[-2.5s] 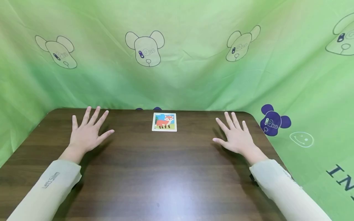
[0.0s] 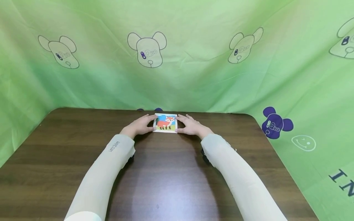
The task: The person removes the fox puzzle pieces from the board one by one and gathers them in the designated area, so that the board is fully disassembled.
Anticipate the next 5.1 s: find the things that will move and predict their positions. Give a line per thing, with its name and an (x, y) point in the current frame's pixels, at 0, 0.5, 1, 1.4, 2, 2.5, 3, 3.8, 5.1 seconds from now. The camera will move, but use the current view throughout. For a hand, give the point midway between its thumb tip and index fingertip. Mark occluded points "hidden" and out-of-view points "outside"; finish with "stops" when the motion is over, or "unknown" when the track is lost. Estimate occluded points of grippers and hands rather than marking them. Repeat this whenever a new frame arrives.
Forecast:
wooden fox puzzle board: (165, 123) (165, 125) (167, 129) (168, 132) (168, 139) (169, 145) (170, 152) (171, 161) (170, 161)
blue and green corner puzzle piece: (159, 117) (159, 119) (160, 123) (160, 126) (161, 133) (161, 138) (162, 145) (162, 153) (162, 152)
blue edge puzzle piece with orange tip: (166, 117) (166, 119) (167, 123) (168, 126) (168, 133) (169, 138) (170, 144) (171, 152) hidden
fox head corner puzzle piece: (172, 118) (172, 120) (173, 123) (174, 126) (175, 133) (176, 138) (178, 145) (179, 153) hidden
left hand: (166, 122) (166, 123) (167, 128) (168, 131) (167, 140) (168, 147) (168, 153) (168, 162) (167, 158)
right hand: (185, 123) (185, 125) (186, 129) (187, 132) (188, 140) (189, 146) (191, 153) (192, 162) (171, 153)

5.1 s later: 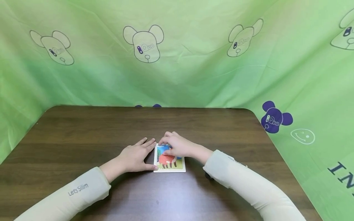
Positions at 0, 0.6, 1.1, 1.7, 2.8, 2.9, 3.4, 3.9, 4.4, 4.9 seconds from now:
blue and green corner puzzle piece: (161, 149) (161, 149) (161, 149) (162, 149) (161, 149) (161, 149) (161, 148) (161, 148) (166, 147) (174, 145)
right hand: (170, 150) (171, 150) (172, 151) (170, 152) (170, 150) (170, 150) (169, 147) (170, 146) (175, 144) (182, 142)

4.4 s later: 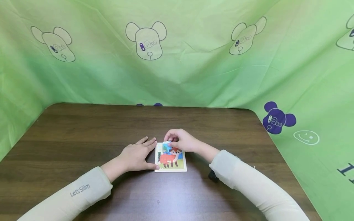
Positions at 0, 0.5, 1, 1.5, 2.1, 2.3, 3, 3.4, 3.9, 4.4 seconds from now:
blue and green corner puzzle piece: (167, 146) (176, 144) (186, 143) (192, 141) (194, 140) (194, 142) (194, 142) hidden hidden hidden
right hand: (176, 144) (184, 142) (195, 141) (201, 139) (205, 138) (207, 137) (194, 138) (183, 144) (178, 150) (178, 152)

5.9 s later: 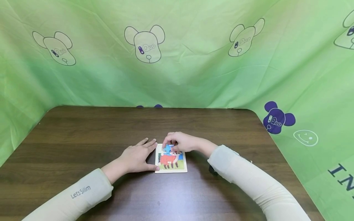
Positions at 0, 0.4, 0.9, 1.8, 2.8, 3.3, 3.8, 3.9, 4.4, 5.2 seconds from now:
blue edge puzzle piece with orange tip: (169, 149) (169, 147) (173, 146) (188, 145) (202, 138) (204, 141) (203, 141) (203, 141) (204, 141) hidden
right hand: (177, 149) (177, 148) (182, 147) (197, 144) (211, 138) (213, 140) (213, 140) (214, 140) (215, 139) (192, 146)

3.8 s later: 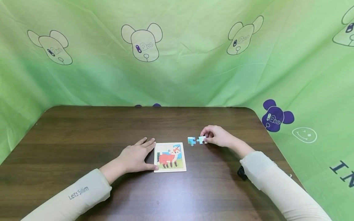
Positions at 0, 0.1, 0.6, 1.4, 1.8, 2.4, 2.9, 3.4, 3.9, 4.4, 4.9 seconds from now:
right hand: (212, 139) (213, 139) (214, 138) (191, 145) (185, 149) stops

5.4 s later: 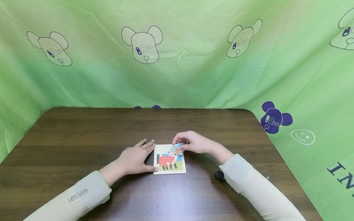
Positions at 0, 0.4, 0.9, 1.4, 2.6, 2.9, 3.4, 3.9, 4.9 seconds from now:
fox head corner puzzle piece: (179, 147) (183, 144) (190, 141) (202, 137) (220, 135) (219, 137) (217, 140) (215, 141) hidden
right hand: (185, 147) (189, 144) (196, 140) (208, 136) (227, 134) (226, 137) (223, 139) (223, 140) (211, 140)

